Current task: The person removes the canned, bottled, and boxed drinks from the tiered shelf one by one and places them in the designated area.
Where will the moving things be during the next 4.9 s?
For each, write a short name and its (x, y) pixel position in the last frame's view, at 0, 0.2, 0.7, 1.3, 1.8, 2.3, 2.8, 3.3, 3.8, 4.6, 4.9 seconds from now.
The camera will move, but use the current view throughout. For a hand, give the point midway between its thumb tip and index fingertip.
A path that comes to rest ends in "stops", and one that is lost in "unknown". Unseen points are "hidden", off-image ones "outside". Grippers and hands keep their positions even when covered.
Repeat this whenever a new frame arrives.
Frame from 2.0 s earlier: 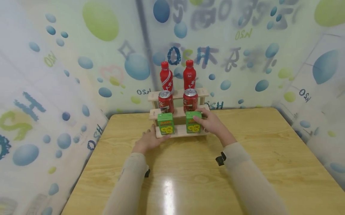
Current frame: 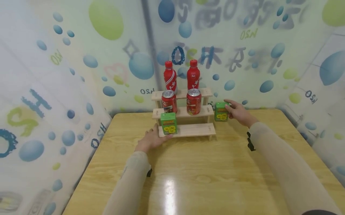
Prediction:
red soda can: (194, 102) (194, 102) (194, 102) (194, 102) (194, 102) (194, 102) (194, 102) (194, 102) (209, 100) (238, 91) (244, 96)
right hand: (222, 102) (224, 102) (225, 102) (225, 102) (222, 94) (195, 87) (188, 93) (190, 95) (205, 92) (236, 83) (242, 87)

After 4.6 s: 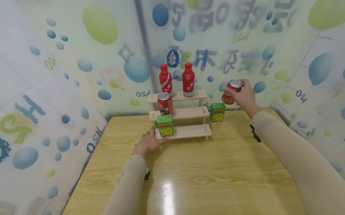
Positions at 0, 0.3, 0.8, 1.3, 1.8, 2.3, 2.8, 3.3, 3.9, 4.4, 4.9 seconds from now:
red soda can: (232, 92) (238, 96) (236, 106) (236, 109) stops
red drink bottle: (188, 79) (188, 79) (188, 79) (188, 79) (188, 79) (188, 79) (188, 79) (188, 79) (189, 80) (195, 77) (216, 67)
right hand: (229, 84) (236, 88) (234, 99) (234, 102) (236, 104) (236, 103) (233, 99) (203, 67) (186, 71) (190, 70) (211, 60)

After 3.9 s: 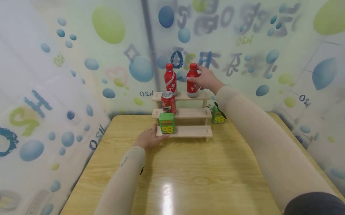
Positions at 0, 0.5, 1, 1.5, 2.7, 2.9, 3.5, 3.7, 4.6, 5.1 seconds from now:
red drink bottle: (192, 81) (198, 78) (219, 69) (240, 69) (268, 92) (266, 100) (261, 108) stops
right hand: (189, 72) (194, 71) (214, 61) (238, 61) (267, 85) (264, 94) (260, 102) (260, 103) (260, 104) (258, 105)

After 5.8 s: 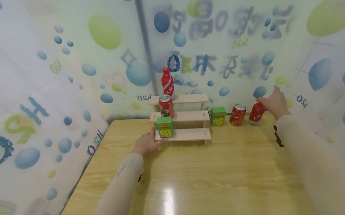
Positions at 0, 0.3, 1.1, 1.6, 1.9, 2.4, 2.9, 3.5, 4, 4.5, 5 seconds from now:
green drink carton: (164, 127) (164, 127) (164, 127) (165, 127) (165, 127) (165, 127) (166, 127) (186, 131) (216, 129) (223, 134) (221, 131)
right hand: (263, 92) (237, 77) (166, 117) (163, 120) (164, 119) (164, 119) (166, 120) (189, 127) (220, 127) (226, 130) (225, 122)

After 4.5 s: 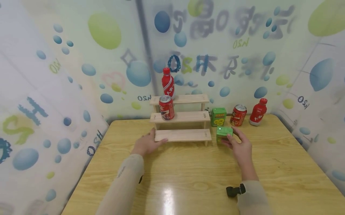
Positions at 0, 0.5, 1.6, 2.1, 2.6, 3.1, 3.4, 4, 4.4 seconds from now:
right hand: (227, 130) (226, 123) (225, 121) (225, 121) (195, 100) (163, 97) stops

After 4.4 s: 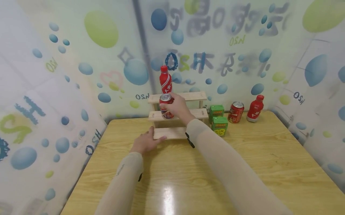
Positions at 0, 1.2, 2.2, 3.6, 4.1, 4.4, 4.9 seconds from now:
red soda can: (167, 106) (188, 113) (246, 121) (241, 126) stops
right hand: (162, 98) (183, 104) (244, 112) (240, 119) stops

